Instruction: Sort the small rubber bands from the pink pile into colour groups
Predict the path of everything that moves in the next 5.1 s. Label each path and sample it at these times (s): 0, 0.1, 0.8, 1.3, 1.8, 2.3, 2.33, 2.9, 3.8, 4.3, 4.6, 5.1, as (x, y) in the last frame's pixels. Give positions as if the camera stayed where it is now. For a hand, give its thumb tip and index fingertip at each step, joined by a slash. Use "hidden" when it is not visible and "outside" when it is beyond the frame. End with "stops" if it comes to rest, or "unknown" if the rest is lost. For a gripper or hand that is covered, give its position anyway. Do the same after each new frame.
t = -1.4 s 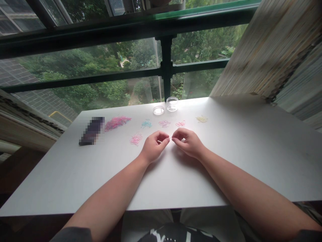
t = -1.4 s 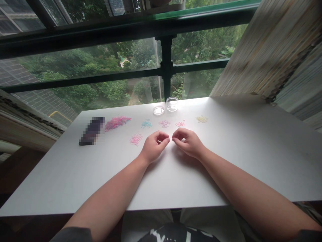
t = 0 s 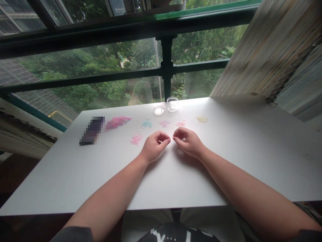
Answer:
small pink rubber band: (172, 138) (172, 138) (172, 139) (171, 140) (142, 125) (134, 135) (134, 135) (131, 135) (134, 133) stops
left hand: (170, 140)/(169, 140) (170, 141)/(169, 140) (171, 142)/(170, 140) (170, 141)/(170, 141) (142, 128)/(142, 127) (132, 135)/(134, 134) (132, 136)/(134, 134) (128, 136)/(132, 134) (132, 134)/(134, 132) (135, 136)/(135, 134) (135, 135)/(133, 131) (135, 136)/(134, 132)

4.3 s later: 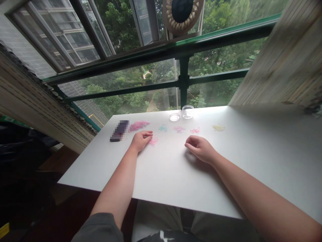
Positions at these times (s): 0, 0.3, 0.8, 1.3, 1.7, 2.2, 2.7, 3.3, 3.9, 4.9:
left hand: (152, 137)/(153, 136) (152, 137)/(151, 133) (152, 137)/(151, 134) (152, 135)/(152, 134) (149, 128)/(153, 133) (152, 131)/(153, 129) (152, 135)/(150, 130) (152, 136)/(149, 132) (150, 136)/(147, 134) (149, 133)/(151, 133)

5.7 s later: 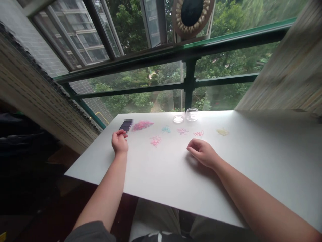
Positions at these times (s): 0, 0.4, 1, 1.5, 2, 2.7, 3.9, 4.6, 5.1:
left hand: (123, 136)/(124, 131) (133, 144)/(132, 139) (130, 139)/(129, 135) (133, 135)/(134, 136) (188, 142)/(188, 142) (186, 144)/(186, 144) (185, 144)/(185, 144) (185, 144)/(185, 144) (186, 146)/(188, 143)
right hand: (189, 149)/(190, 151) (188, 149)/(189, 152) (188, 149)/(189, 152) (188, 149)/(189, 152) (188, 147)/(187, 143) (188, 147)/(188, 145) (190, 146)/(189, 146) unknown

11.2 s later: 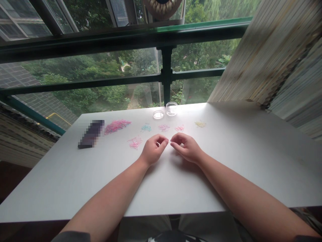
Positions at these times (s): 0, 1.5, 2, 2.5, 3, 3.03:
small yellow rubber band: (170, 141) (203, 124) (202, 124) stops
right hand: (172, 144)/(172, 144) (206, 125)/(203, 125) (206, 128)/(202, 125) (205, 124)/(202, 125) (204, 125)/(203, 122) (203, 125)/(202, 121)

